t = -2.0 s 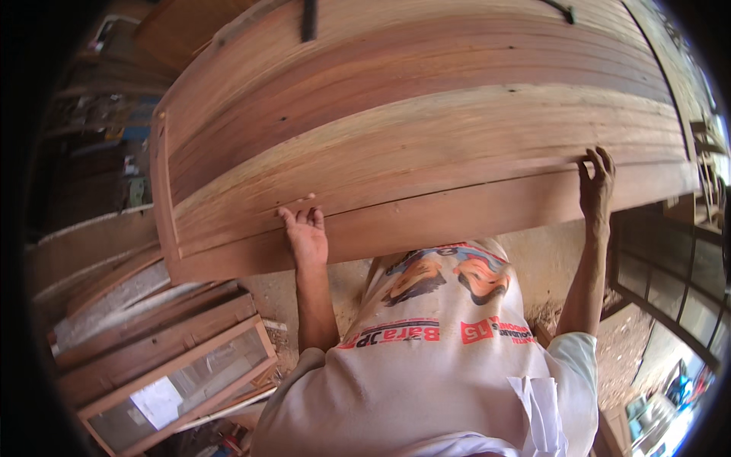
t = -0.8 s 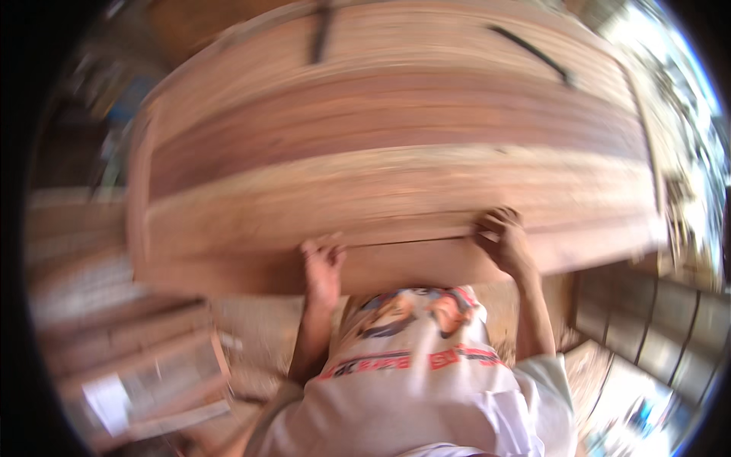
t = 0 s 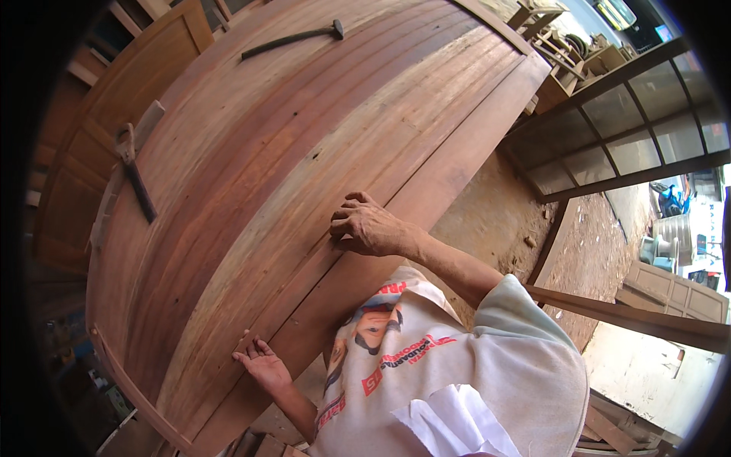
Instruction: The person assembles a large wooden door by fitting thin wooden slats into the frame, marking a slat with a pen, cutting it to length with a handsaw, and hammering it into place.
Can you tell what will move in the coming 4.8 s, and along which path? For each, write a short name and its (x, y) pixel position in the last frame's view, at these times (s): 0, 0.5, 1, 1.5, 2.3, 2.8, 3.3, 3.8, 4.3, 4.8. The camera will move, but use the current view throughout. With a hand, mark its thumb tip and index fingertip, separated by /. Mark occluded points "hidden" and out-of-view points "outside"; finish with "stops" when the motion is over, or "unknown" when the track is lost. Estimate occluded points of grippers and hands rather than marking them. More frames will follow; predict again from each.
long thin wooden slat: (326, 238) (335, 235) (307, 244) (285, 277) (247, 329) (249, 316) (260, 316) (260, 329) (266, 328) (270, 328)
left hand: (232, 355)/(239, 337) (250, 354)/(256, 333) (254, 343)/(265, 323) (206, 408)/(209, 402) (198, 429)/(195, 437) (193, 412)/(199, 420) (198, 408)/(197, 414) (200, 410)/(190, 420) (199, 417)/(191, 427) (195, 430)/(192, 439)
right hand: (339, 249)/(338, 240) (351, 248)/(345, 232) (296, 307)/(283, 297) (308, 287)/(306, 278) (234, 380)/(225, 375) (235, 370)/(224, 366) (241, 367)/(230, 364) (239, 368)/(225, 367) (243, 375)/(229, 376) (247, 375)/(229, 378)

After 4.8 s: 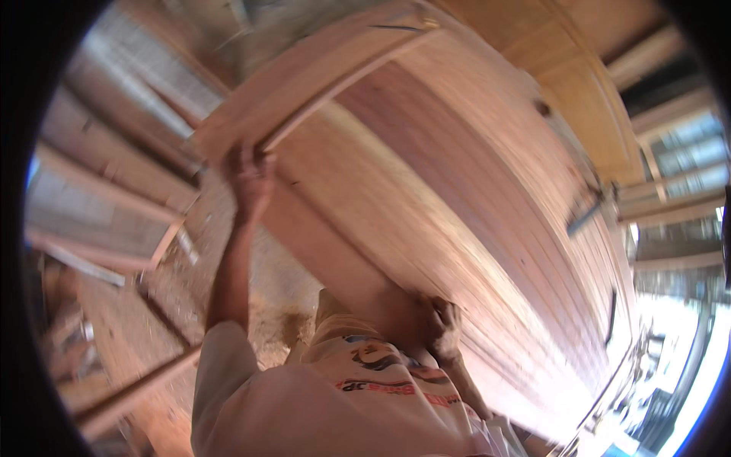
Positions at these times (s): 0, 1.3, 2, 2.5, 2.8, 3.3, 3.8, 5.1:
black-handled hammer: (612, 319) (612, 319) (596, 341) (544, 446) (546, 456) (558, 448) (566, 442) (567, 435)
long thin wooden slat: (416, 295) (516, 373) stops
left hand: (272, 158)/(248, 140) (483, 352)/(483, 346) (483, 339)/(476, 339) (509, 353)/(505, 347) (529, 401)/(534, 395) (540, 434)/(563, 419) (538, 432)/(561, 417) (541, 425)/(564, 414)
right hand: (423, 315)/(423, 296) (601, 313)/(608, 315) (606, 333)/(600, 333) (554, 440)/(552, 436) (555, 452)/(553, 449) (564, 443)/(563, 441) (565, 439)/(568, 437) (564, 433)/(564, 432)

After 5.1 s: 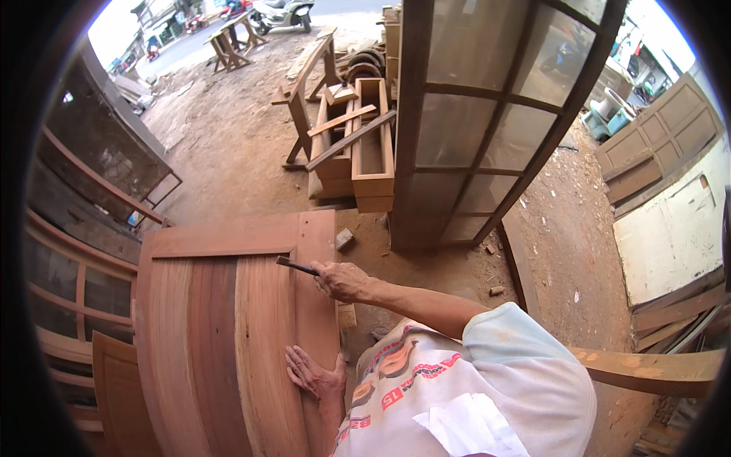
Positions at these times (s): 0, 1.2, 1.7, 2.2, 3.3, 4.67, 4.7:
black-handled hammer: (315, 272) (324, 270) (322, 285) (324, 385) outside hidden hidden
right hand: (318, 278)/(318, 267) (329, 272)/(324, 259) (326, 286)/(321, 275) (330, 381)/(317, 375) outside unknown

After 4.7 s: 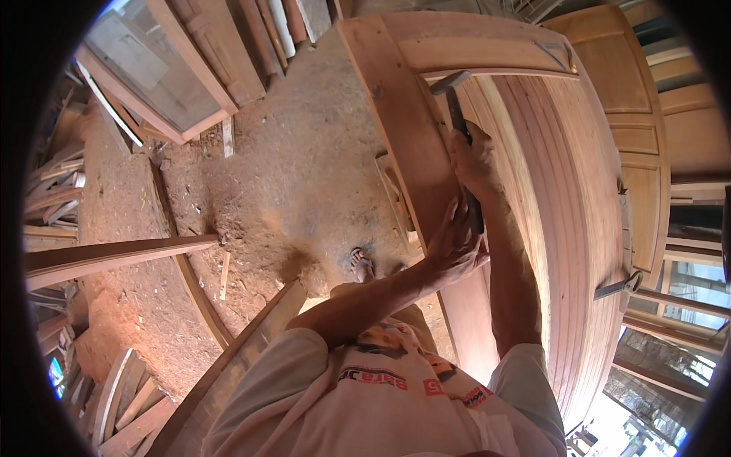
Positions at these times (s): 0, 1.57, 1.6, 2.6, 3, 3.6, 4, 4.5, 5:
black-handled hammer: (464, 142) (469, 113) (462, 112) (468, 66) (475, 74) (500, 199) (496, 184) (533, 163) (538, 159)
left hand: (489, 257)/(484, 212) (449, 198)/(461, 180) (449, 195)/(462, 177) (443, 172)/(455, 167) (436, 169)/(445, 166) (439, 167)/(450, 156) (408, 101)/(422, 87) (332, 73)/(344, 70) (346, 13)/(403, 67)
right hand: (455, 129)/(453, 137) (455, 145)/(463, 131) (453, 144)/(461, 130) (468, 105)/(469, 96) (465, 113)/(473, 100) (493, 206)/(481, 215) (498, 188)/(480, 196) (537, 163)/(543, 180) (536, 166)/(542, 183)

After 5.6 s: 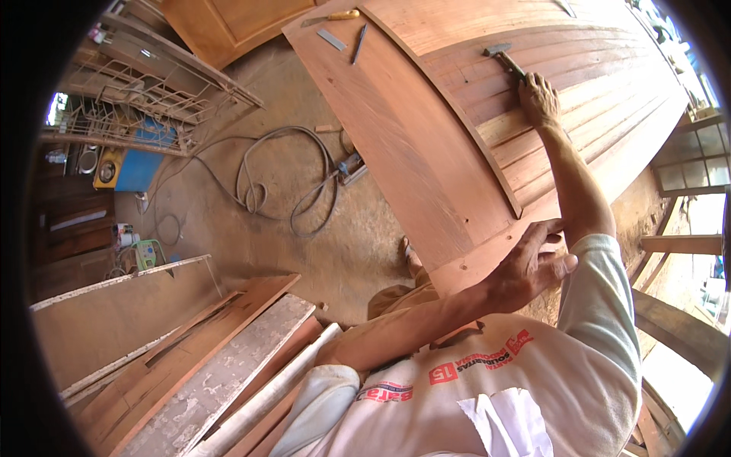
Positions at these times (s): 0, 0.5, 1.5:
left hand: (571, 265)/(566, 238) (522, 301)/(519, 249) (333, 154)/(343, 145)
right hand: (521, 82)/(527, 78) (508, 91)/(518, 71) (510, 98)/(518, 104)

